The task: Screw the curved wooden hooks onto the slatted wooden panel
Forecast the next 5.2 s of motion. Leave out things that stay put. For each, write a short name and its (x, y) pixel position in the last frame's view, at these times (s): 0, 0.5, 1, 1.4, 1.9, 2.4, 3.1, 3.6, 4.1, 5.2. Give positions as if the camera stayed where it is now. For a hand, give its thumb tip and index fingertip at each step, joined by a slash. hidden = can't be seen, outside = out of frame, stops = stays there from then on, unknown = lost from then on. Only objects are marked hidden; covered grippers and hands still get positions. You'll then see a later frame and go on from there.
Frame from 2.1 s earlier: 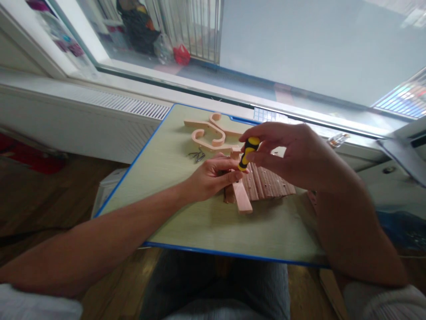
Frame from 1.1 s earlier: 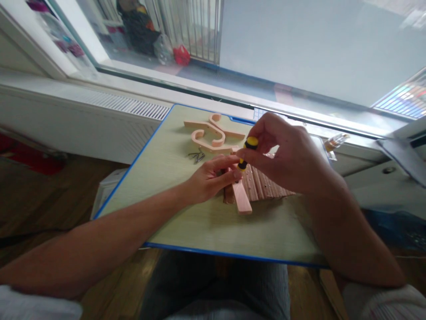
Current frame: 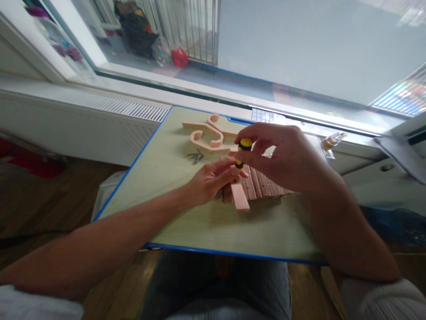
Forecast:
left hand: (241, 170)/(247, 172) (240, 168)/(245, 171) (240, 166)/(245, 173) (242, 169)/(244, 176) (241, 169)/(247, 171) (243, 170)/(245, 174) (243, 168)/(245, 177) (242, 168)/(244, 178) (246, 177)/(246, 180) (245, 169)/(244, 169)
right hand: (237, 155)/(235, 149) (234, 155)/(238, 143) (241, 153)/(238, 144) (234, 152)/(241, 140) (243, 151)/(237, 142) (232, 149)/(242, 141) (233, 145)/(238, 141) (232, 143)/(243, 143) (233, 151)/(245, 154) (231, 146)/(250, 150)

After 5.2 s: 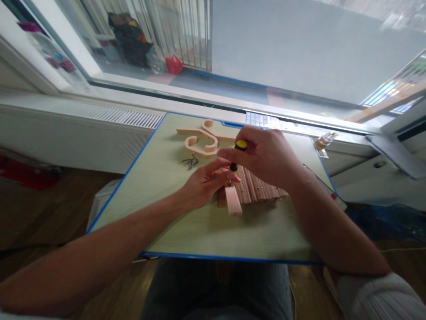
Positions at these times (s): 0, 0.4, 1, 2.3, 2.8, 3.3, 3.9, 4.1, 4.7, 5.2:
right hand: (222, 152)/(242, 154) (237, 153)/(226, 146) (220, 154)/(240, 150) (222, 155)/(232, 147) (224, 154)/(229, 149) (220, 157)/(235, 151) (229, 152)/(228, 146) (224, 152)/(235, 147) (225, 155)/(235, 146) (232, 153)/(229, 147)

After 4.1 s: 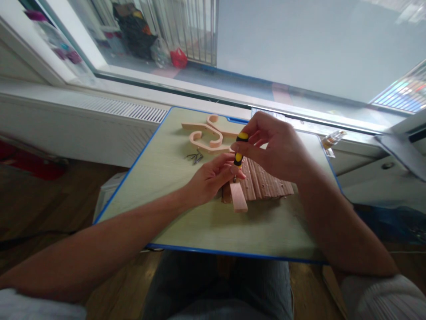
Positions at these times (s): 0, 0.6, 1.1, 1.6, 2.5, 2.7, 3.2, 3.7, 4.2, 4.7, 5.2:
left hand: (240, 168)/(243, 165) (242, 170)/(243, 170) (240, 168)/(244, 171) (242, 175)/(245, 165) (240, 169)/(245, 168) (241, 172)/(244, 167) (243, 171)/(245, 169) (240, 171)/(242, 174) (240, 172)/(244, 175) (243, 176)/(247, 171) (245, 176)/(247, 173)
right hand: (232, 147)/(243, 142) (232, 150)/(242, 141) (240, 148)/(236, 142) (235, 146)/(233, 135) (234, 149)/(237, 147) (232, 147)/(243, 146) (231, 149)/(235, 142) (227, 146)/(239, 149) (227, 153)/(231, 156) (223, 149)/(235, 158) (219, 148)/(234, 157)

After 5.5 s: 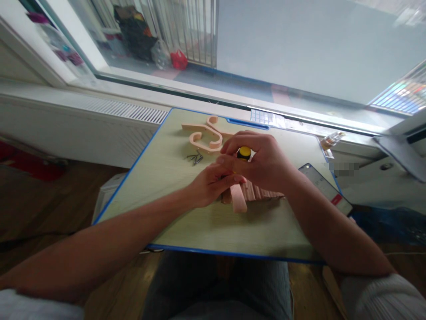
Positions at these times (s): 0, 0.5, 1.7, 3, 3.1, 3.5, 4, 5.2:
right hand: (218, 159)/(227, 164) (216, 159)/(221, 158) (218, 153)/(227, 155) (230, 150)/(234, 148) (227, 150)/(235, 148) (232, 149)/(232, 145) (231, 154)/(234, 144) (226, 153)/(236, 146)

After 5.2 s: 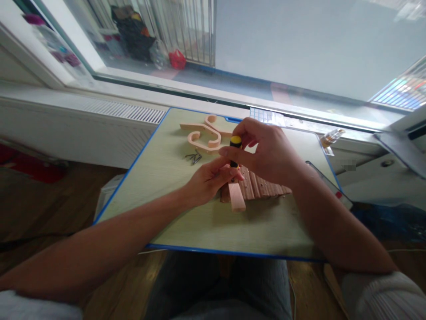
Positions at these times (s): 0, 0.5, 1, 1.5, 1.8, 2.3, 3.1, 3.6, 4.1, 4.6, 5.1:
right hand: (223, 152)/(234, 144) (224, 149)/(233, 142) (221, 150)/(228, 143) (226, 147)/(228, 142) (226, 149)/(228, 141) (225, 151)/(230, 141) (230, 151)/(225, 141) (228, 152)/(232, 141) (227, 149)/(240, 144) (229, 149)/(238, 147) (231, 150)/(228, 144)

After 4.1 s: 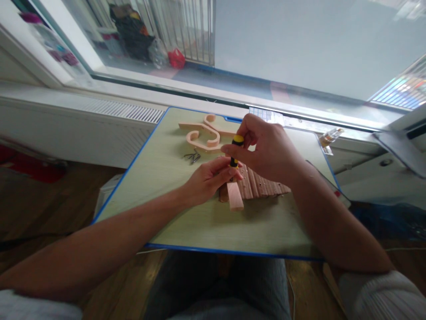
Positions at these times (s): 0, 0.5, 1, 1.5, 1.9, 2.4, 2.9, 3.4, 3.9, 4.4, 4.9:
right hand: (225, 149)/(239, 143) (228, 149)/(237, 146) (229, 150)/(227, 143) (227, 151)/(223, 140) (226, 149)/(236, 143) (232, 150)/(232, 144) (233, 152)/(228, 145) (227, 154)/(237, 145) (235, 151)/(231, 145) (225, 151)/(239, 145) (232, 152)/(233, 151)

